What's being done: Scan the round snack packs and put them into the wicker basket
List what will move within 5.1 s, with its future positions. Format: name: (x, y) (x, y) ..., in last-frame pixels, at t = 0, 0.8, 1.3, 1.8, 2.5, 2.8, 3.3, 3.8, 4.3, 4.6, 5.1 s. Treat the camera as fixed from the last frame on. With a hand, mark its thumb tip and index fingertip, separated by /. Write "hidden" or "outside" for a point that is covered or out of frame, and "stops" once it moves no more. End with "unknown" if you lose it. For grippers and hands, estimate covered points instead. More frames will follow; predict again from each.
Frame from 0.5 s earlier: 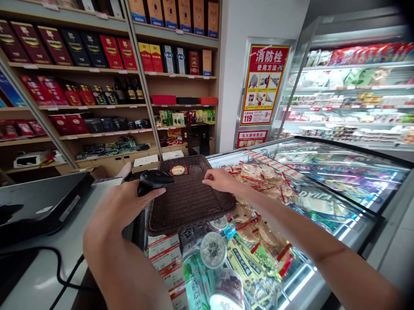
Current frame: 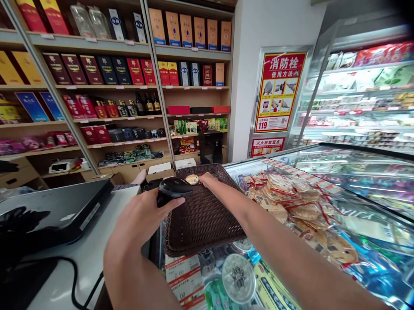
black handheld barcode scanner: (236, 196) (388, 210) hidden outside outside hidden hidden hidden hidden hidden hidden
round snack pack: (226, 183) (288, 192) (312, 198) (281, 207) (281, 207) (281, 207) hidden hidden hidden hidden hidden

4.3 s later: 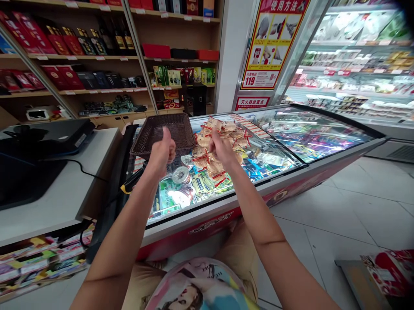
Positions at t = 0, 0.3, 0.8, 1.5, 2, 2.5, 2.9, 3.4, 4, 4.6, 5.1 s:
black handheld barcode scanner: (136, 177) (136, 177) (136, 177) (150, 167) (137, 130) (144, 129) (150, 131) (150, 143) (186, 176) (166, 178) (138, 169)
round snack pack: hidden hidden hidden (221, 152) (180, 135) (174, 135) (175, 134) (174, 142) stops
round snack pack: hidden hidden hidden hidden hidden hidden hidden (214, 167) (214, 163) (182, 165) (169, 146)
left hand: (170, 130)/(171, 152) (174, 111)/(175, 136) (173, 129)/(170, 149) (153, 173)/(146, 171) (146, 142)/(138, 142) (155, 142)/(152, 135) (158, 143)/(155, 136) (157, 156)/(149, 151) (187, 188)/(180, 184) (172, 187)/(163, 192) (146, 179)/(138, 188)
right hand: (211, 131)/(208, 152) (198, 113)/(193, 133) (213, 126)/(211, 142) (221, 151)/(226, 153) (186, 130)/(190, 135) (177, 129)/(180, 135) (178, 131)/(179, 135) (206, 146)/(208, 143) (216, 165)/(222, 164) (180, 176)/(190, 175) (176, 148)/(182, 144)

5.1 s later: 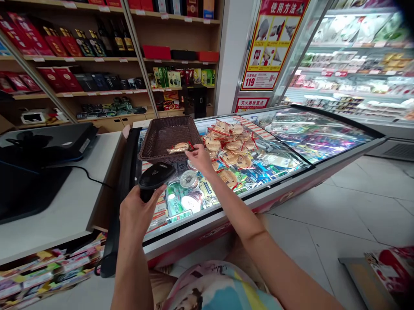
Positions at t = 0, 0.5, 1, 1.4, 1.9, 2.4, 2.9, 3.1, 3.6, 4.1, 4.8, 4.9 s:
black handheld barcode scanner: (156, 177) (210, 179) (199, 182) (151, 181) (175, 173) (204, 173) (193, 174) (179, 173) (157, 177) (191, 173) (199, 184) (202, 190)
round snack pack: (228, 178) (232, 180) (219, 168) (166, 153) (158, 149) stops
round snack pack: (243, 161) (243, 161) (243, 161) (243, 161) (245, 157) (236, 157) (225, 158) (201, 162) (173, 145) (182, 141) stops
round snack pack: hidden hidden hidden (231, 159) (231, 159) (231, 159) (231, 159) (231, 159) (231, 159) (235, 187) (227, 178) (226, 178)
left hand: (163, 186)/(153, 195) (217, 188)/(204, 189) (204, 190)/(193, 193) (158, 189)/(149, 199) (182, 183)/(170, 190) (210, 181)/(197, 185) (198, 181)/(187, 185) (185, 181)/(176, 185) (163, 185)/(154, 194) (196, 181)/(185, 185) (203, 194)/(192, 197) (205, 199)/(193, 202)
right hand: (186, 152)/(192, 148) (229, 180)/(235, 181) (223, 171)/(227, 172) (166, 155)/(172, 154) (237, 156)/(244, 152) unknown

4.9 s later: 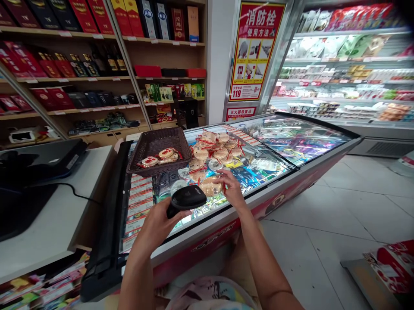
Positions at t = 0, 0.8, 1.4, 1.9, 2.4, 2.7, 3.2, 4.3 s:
black handheld barcode scanner: (187, 199) (140, 202) (166, 186) (154, 131) (152, 134) (152, 135) (151, 132) (153, 135)
round snack pack: (210, 186) (157, 155) (155, 153) hidden hidden hidden hidden hidden
round snack pack: hidden (207, 138) (207, 138) (206, 136) (199, 132) (186, 122) (175, 128) (163, 137)
left hand: (189, 208)/(178, 212) (142, 212)/(140, 215) (169, 193)/(160, 200) (158, 141)/(147, 146) (153, 139)/(145, 146) (154, 140)/(146, 148) (152, 137)/(145, 146) (155, 139)/(148, 148)
right hand: (218, 186)/(213, 184) (178, 160)/(173, 148) (210, 147)/(211, 152) (209, 134)/(220, 133) (201, 133)/(208, 134) (186, 126)/(196, 121) (177, 132)/(184, 125) (199, 136)/(205, 136)

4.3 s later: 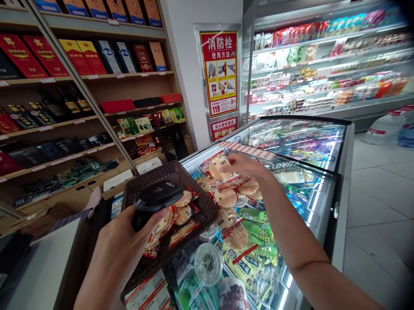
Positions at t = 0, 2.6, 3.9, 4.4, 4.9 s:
round snack pack: (219, 167) (224, 166) (218, 167) (223, 165) (197, 174)
right hand: (220, 172)/(228, 168) (224, 167)/(230, 155) (220, 163)/(226, 157) (225, 167)/(232, 163) (205, 165)/(213, 170)

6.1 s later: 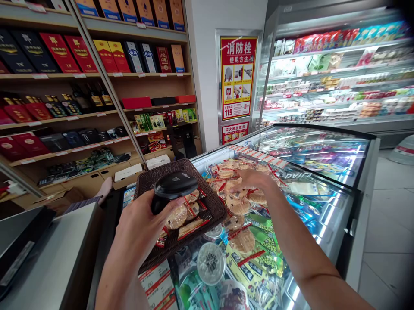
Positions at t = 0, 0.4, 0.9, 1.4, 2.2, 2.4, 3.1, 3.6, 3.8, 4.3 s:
round snack pack: hidden (218, 169) (209, 175) (188, 197) (198, 209) (198, 209) (198, 209) (198, 209) hidden hidden
round snack pack: (238, 205) (238, 205) (238, 205) (238, 205) (238, 205) (226, 183) (207, 186) (199, 196) (199, 205) (199, 205)
left hand: (178, 198)/(163, 213) (178, 197)/(164, 212) (179, 197)/(167, 210) (175, 195)/(163, 207) (178, 196)/(165, 207) (179, 198)/(165, 210) (186, 199)/(171, 209) (179, 197)/(171, 205) (181, 197)/(169, 207) (181, 198)/(167, 209)

